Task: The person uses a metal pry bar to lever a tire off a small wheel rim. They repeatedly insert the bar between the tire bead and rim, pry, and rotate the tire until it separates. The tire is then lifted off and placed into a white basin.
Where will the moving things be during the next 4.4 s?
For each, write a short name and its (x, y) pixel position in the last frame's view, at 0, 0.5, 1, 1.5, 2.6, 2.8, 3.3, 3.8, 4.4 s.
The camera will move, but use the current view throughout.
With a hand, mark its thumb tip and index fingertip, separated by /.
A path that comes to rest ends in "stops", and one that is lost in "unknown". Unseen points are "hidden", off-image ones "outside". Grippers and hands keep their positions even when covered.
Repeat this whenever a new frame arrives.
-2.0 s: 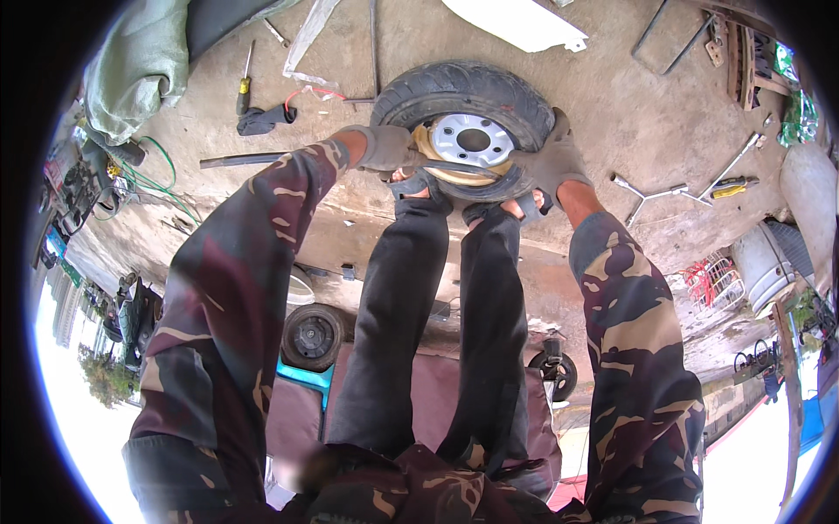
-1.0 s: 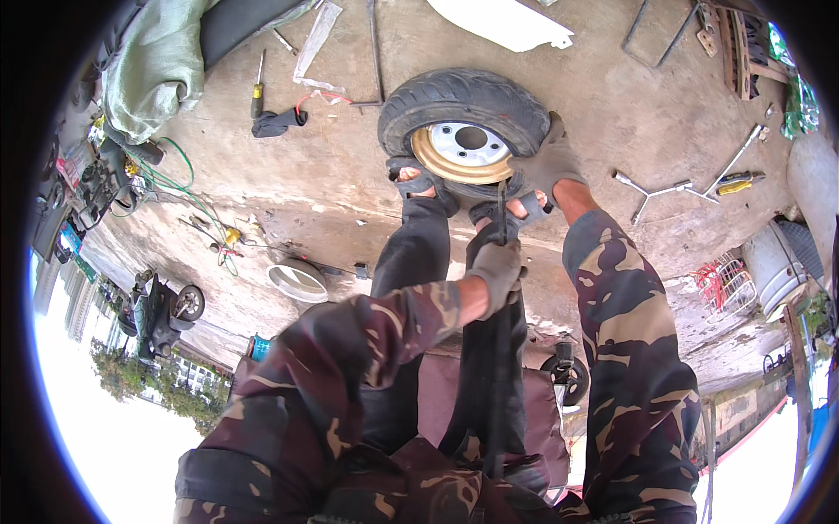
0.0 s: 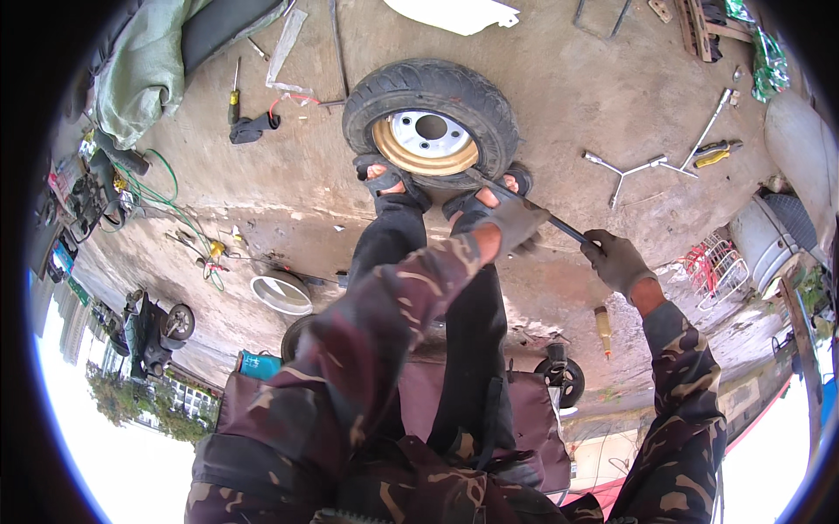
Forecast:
small black tire on a white and gold rim: (431, 122) (436, 122) (437, 125) (435, 123) (436, 124) (438, 123) (438, 122) (443, 128) (449, 128)
long black pry bar: (564, 227) (594, 231) (609, 217) (615, 308) (466, 194) (466, 186) (459, 174) (439, 233) (314, 261)
left hand: (544, 206)/(534, 207) (447, 110)/(463, 59) (449, 108)/(463, 56) (454, 94)/(455, 51) (386, 120)/(361, 67) (384, 121)/(360, 66) (383, 124)/(361, 70) (384, 128)/(363, 78) (386, 120)/(377, 83)
right hand: (582, 247)/(589, 241) (590, 232)/(596, 230) (594, 209)/(604, 214) (625, 345)/(621, 350) (487, 223)/(479, 234) (495, 216)/(489, 229) (491, 206)/(488, 223) (455, 246)/(430, 260) (326, 160)/(323, 172)

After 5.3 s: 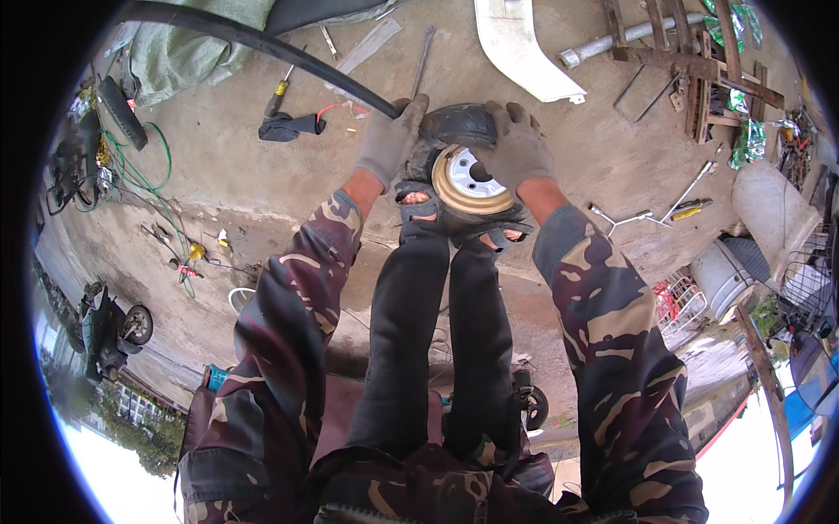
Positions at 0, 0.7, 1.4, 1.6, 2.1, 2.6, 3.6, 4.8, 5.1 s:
long black pry bar: (291, 55) (217, 103) (346, 129) (366, 102) (358, 113) stops
T-handled metal tire lever: (422, 65) (422, 65) (422, 65) (422, 65) (422, 65) (422, 65) (422, 80) (454, 97) (451, 132)
left hand: (422, 100)/(427, 113) (326, 110)/(337, 144) (343, 187)/(332, 196) (391, 157)/(373, 129) (441, 147)/(430, 103) (422, 150)/(396, 122) (409, 106)/(391, 106) (429, 102)/(422, 95) (421, 124)/(421, 119)
right hand: (476, 145)/(491, 108) (471, 147)/(485, 102) (476, 146)/(487, 100) (474, 146)/(487, 100) (506, 219)/(535, 207) (522, 186)/(548, 176) (520, 181)/(546, 159) stops

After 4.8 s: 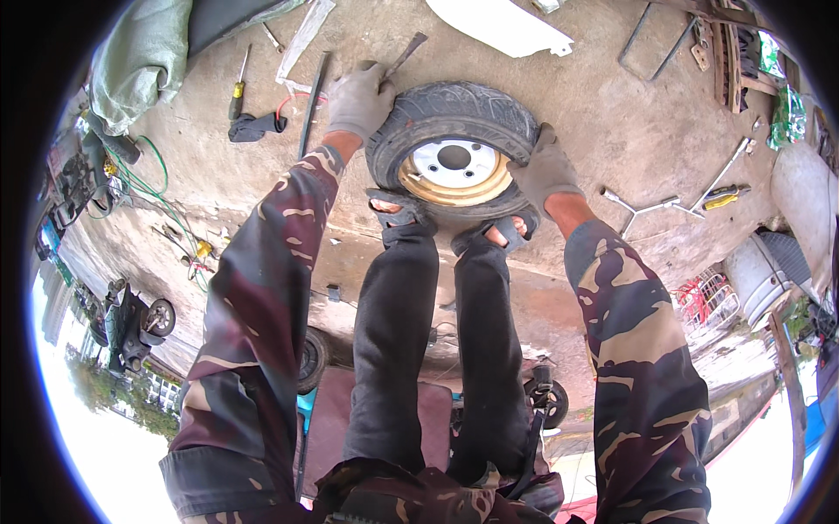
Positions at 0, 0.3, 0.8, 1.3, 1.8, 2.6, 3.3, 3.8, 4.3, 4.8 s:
T-handled metal tire lever: (393, 68) (388, 110) (379, 113) (378, 112) (353, 139) (467, 187) (471, 182) (466, 190) (569, 126) (445, 195)
left hand: (389, 79)/(384, 73) (380, 105)/(382, 99) (371, 110)/(377, 106) (374, 110)/(372, 101) (360, 194)/(345, 200) (452, 216)/(443, 210) (458, 207)/(448, 204) (439, 227)/(427, 225) (476, 147)/(506, 114) (426, 229)/(418, 207)

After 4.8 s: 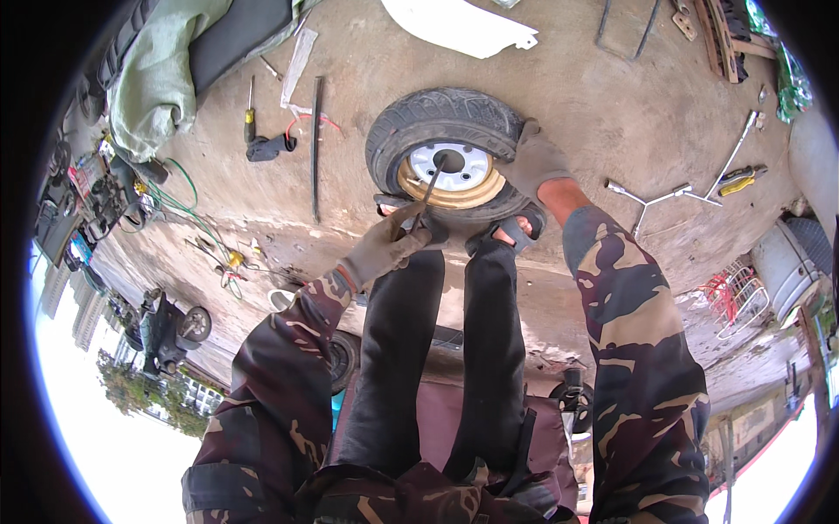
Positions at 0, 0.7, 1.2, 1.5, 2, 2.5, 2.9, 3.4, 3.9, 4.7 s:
small black tire on a white and gold rim: (447, 157) (458, 153) stops
T-handled metal tire lever: (426, 199) (396, 241) (410, 234) (413, 238) (397, 245) (445, 214) (451, 183) stops
left hand: (424, 232)/(420, 212) (388, 220)/(386, 208) (382, 202)/(375, 201) (384, 196)/(374, 197) (349, 239)/(356, 236) (399, 221)/(418, 227) (409, 196)/(427, 198) (414, 190)/(430, 200) (413, 187)/(433, 196) (415, 189)/(436, 192)
right hand: (496, 160)/(534, 127) (511, 159)/(546, 121) (515, 159)/(549, 120) (516, 160)/(552, 121) (514, 160)/(550, 120) (515, 161)/(551, 121) (516, 162)/(554, 119) (516, 161)/(554, 120) (517, 162)/(557, 120) (510, 154)/(545, 119)

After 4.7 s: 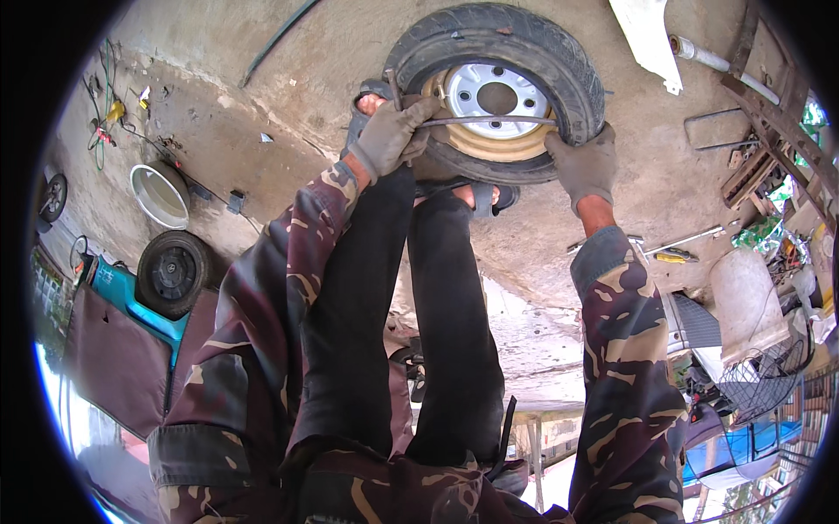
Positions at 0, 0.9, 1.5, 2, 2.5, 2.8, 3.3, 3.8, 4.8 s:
small black tire on a white and gold rim: (496, 96) (498, 95) (498, 96) (495, 96) (496, 90) (494, 88) (510, 118) (507, 114) (527, 114)
T-handled metal tire lever: (478, 119) (480, 114) (492, 116) (522, 172) (576, 103) (650, 116) (630, 120) (608, 128) (505, 5)
left hand: (429, 101)/(444, 118) (441, 85)/(451, 96) (475, 89)/(490, 103) (516, 130)/(533, 166) (605, 89)/(611, 113) (687, 112)/(671, 124) (669, 88)/(655, 101) (652, 102)/(631, 122) (516, 56)/(528, 8)
right hand: (551, 132)/(595, 126) (550, 129)/(598, 131) (552, 133)/(595, 129) (546, 147)/(589, 133) (543, 131)/(579, 121) (544, 131)/(564, 122) (542, 138)/(570, 129) (528, 146)/(555, 149) (525, 146)/(551, 153)

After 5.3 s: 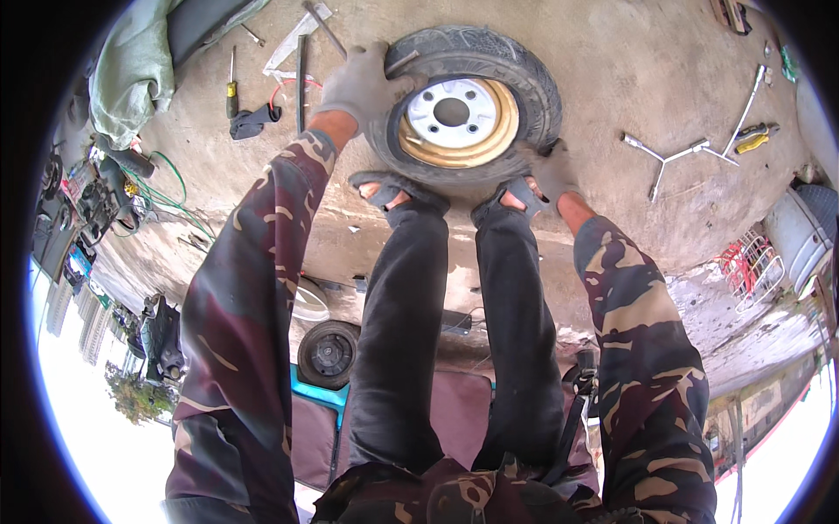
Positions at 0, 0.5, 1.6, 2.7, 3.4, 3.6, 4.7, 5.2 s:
small black tire on a white and gold rim: (459, 107) (456, 116) (427, 123) (462, 116) stops
T-handled metal tire lever: (361, 63) (345, 154) (409, 161) (465, 142) (470, 125) (471, 121) hidden (443, 181)
left hand: (417, 78)/(383, 50) (399, 139)/(372, 150) (446, 267)/(451, 208) (427, 91)/(415, 33) (426, 88)/(418, 31) (427, 88)/(415, 32) (436, 97)/(428, 42) (439, 95)/(431, 40)
right hand: (517, 144)/(548, 141) (509, 85)/(536, 53) (434, 240)/(440, 203) (519, 179)/(501, 165) (525, 138)/(506, 134) (528, 131)/(511, 125) (242, 245)/(238, 230) (476, 186)/(478, 174)

